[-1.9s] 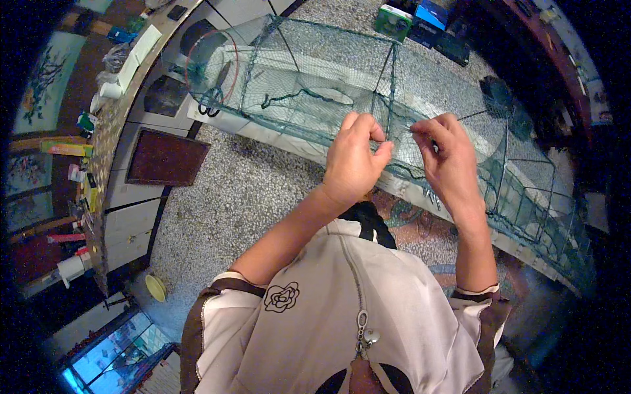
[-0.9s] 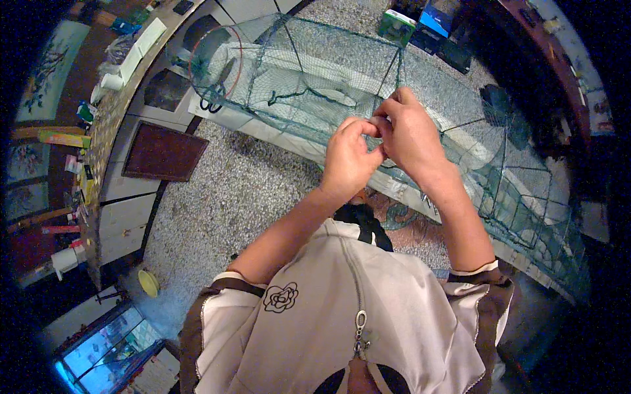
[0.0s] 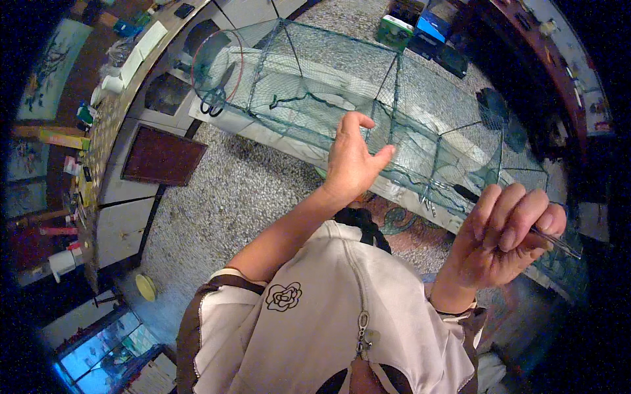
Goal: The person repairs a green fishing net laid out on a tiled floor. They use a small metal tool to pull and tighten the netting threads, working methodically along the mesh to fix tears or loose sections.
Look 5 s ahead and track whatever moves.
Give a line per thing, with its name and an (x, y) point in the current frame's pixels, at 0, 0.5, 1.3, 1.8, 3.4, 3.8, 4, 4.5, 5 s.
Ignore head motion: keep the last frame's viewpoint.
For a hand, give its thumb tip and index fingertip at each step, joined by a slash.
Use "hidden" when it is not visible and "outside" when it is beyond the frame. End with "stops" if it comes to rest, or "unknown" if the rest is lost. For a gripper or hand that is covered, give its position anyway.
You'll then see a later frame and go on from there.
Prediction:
metal netting needle with dark green thread: (523, 225) (483, 159) (437, 153) (423, 147) hidden hidden hidden (422, 153) (424, 156)
left hand: (389, 152)/(365, 126) (387, 153)/(395, 149) (356, 175)/(367, 172) (367, 155)/(373, 160) (381, 150)/(373, 126) (389, 164)/(398, 160) (371, 171)/(378, 169) (361, 170)/(374, 165) (365, 158)/(373, 158)
right hand: (549, 240)/(546, 225) (502, 159)/(504, 154) (433, 154)/(434, 148) (414, 145)/(416, 139) unknown

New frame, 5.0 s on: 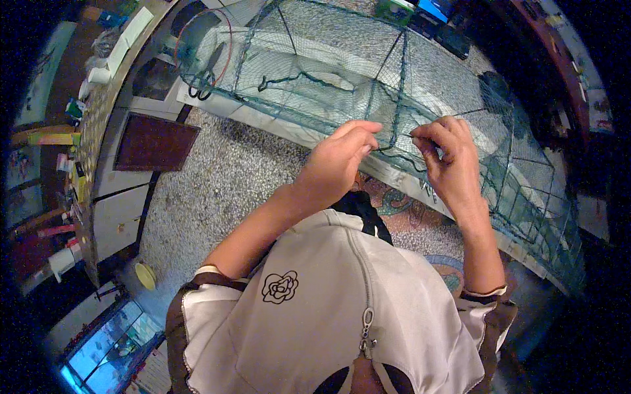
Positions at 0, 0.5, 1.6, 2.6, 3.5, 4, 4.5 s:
metal netting needle with dark green thread: (430, 145) (384, 129) (535, 279) (461, 201) (387, 139) (397, 161) (384, 135)
left hand: (364, 147)/(374, 146) (367, 148)/(369, 147) (380, 146)/(379, 120) (362, 168)/(375, 162) (371, 142)/(373, 139) stops
right hand: (424, 144)/(422, 137) (383, 131)/(389, 122) (592, 267)/(593, 224) (460, 219)/(466, 197) (397, 156)/(401, 151) (401, 177)/(406, 168) (388, 137)/(395, 130)

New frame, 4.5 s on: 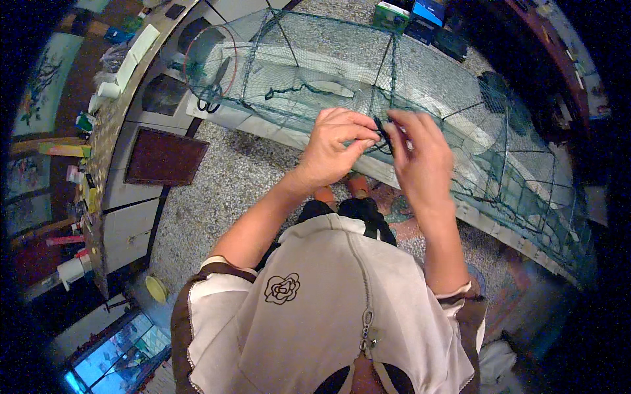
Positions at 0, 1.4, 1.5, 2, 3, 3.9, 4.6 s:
metal netting needle with dark green thread: (383, 132) (442, 138) (448, 139) (413, 132) hidden (393, 115) (388, 94)
left hand: (368, 144)/(372, 140) (375, 177)/(389, 167) (366, 177)/(379, 167) (370, 161)/(377, 153) (373, 162)/(378, 147) (344, 143)/(353, 142) (365, 153)/(375, 154)
right hand: (386, 133)/(391, 126) (539, 185)/(544, 164) (455, 144)/(444, 131) (426, 133)/(418, 126) (315, 189)/(310, 180) (409, 104)/(406, 99) (395, 106)/(390, 104)

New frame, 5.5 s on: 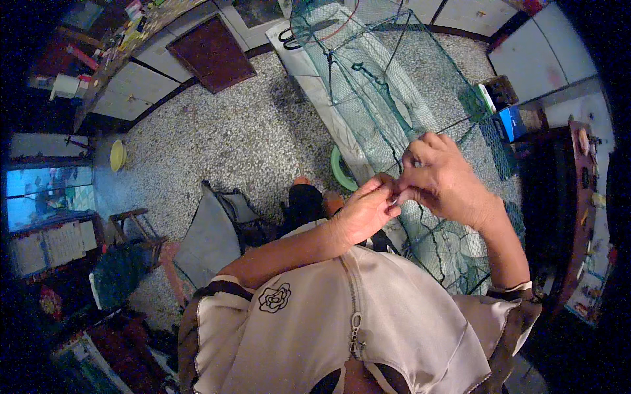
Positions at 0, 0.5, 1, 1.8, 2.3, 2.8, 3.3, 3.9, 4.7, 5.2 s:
metal netting needle with dark green thread: (402, 193) hidden hidden (432, 159) (411, 171) (386, 188) (450, 172) (554, 145) (419, 152) (423, 154)
left hand: (388, 183)/(391, 182) (411, 202)/(418, 168) (414, 184)/(419, 183) (384, 168)/(388, 176) (375, 169)/(379, 175) (384, 178)/(386, 180) (397, 195)/(407, 165) (393, 153)/(392, 159) (379, 154)/(381, 163) (374, 156)/(376, 164)
right hand: (409, 199)/(411, 187) (497, 172)/(468, 160) unknown

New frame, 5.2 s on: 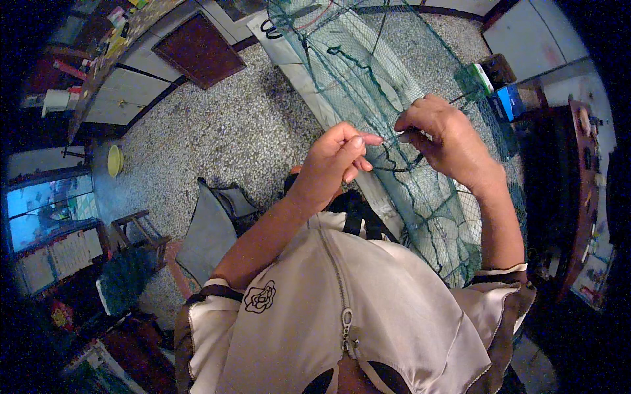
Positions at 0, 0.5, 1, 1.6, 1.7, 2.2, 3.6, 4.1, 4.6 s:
metal netting needle with dark green thread: (412, 133) (370, 152) (537, 143) (481, 86) (477, 89) (457, 105) (357, 133) (340, 103) hidden
left hand: (358, 138)/(362, 147) (352, 141)/(354, 144) (382, 145)/(377, 144) (354, 115)/(362, 122) (349, 114)/(357, 122) (342, 110)/(349, 117) (340, 127)/(339, 138) (368, 147)/(366, 127) (355, 115)/(364, 123)
right hand: (415, 139)/(410, 130) (378, 155)/(378, 145) (568, 144)/(551, 130) (483, 92)/(486, 89) (477, 130)/(479, 127) (468, 110)/(462, 98) (374, 133)/(370, 126) (358, 101)/(354, 97) unknown

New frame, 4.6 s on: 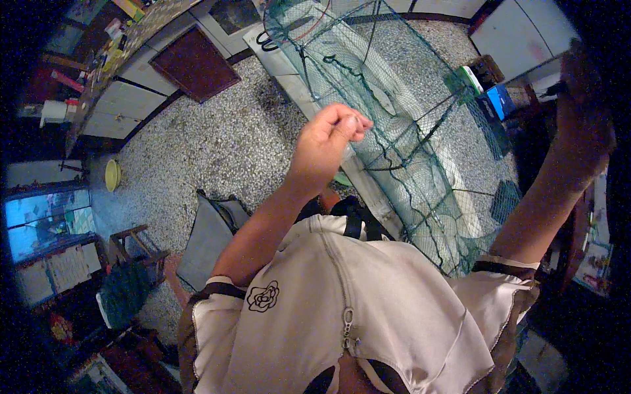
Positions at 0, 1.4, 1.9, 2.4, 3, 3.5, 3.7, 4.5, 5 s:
metal netting needle with dark green thread: hidden (377, 115) (353, 140) (377, 118) (393, 103) (361, 113) (351, 118) (518, 69) (386, 95)
left hand: (352, 119)/(361, 126) (332, 123)/(336, 124) (369, 140)/(361, 119) (347, 108)/(356, 116) (332, 113)/(337, 117) (326, 117)/(330, 120) (331, 118)/(334, 120) (341, 95)/(345, 101) (326, 101)/(330, 104)

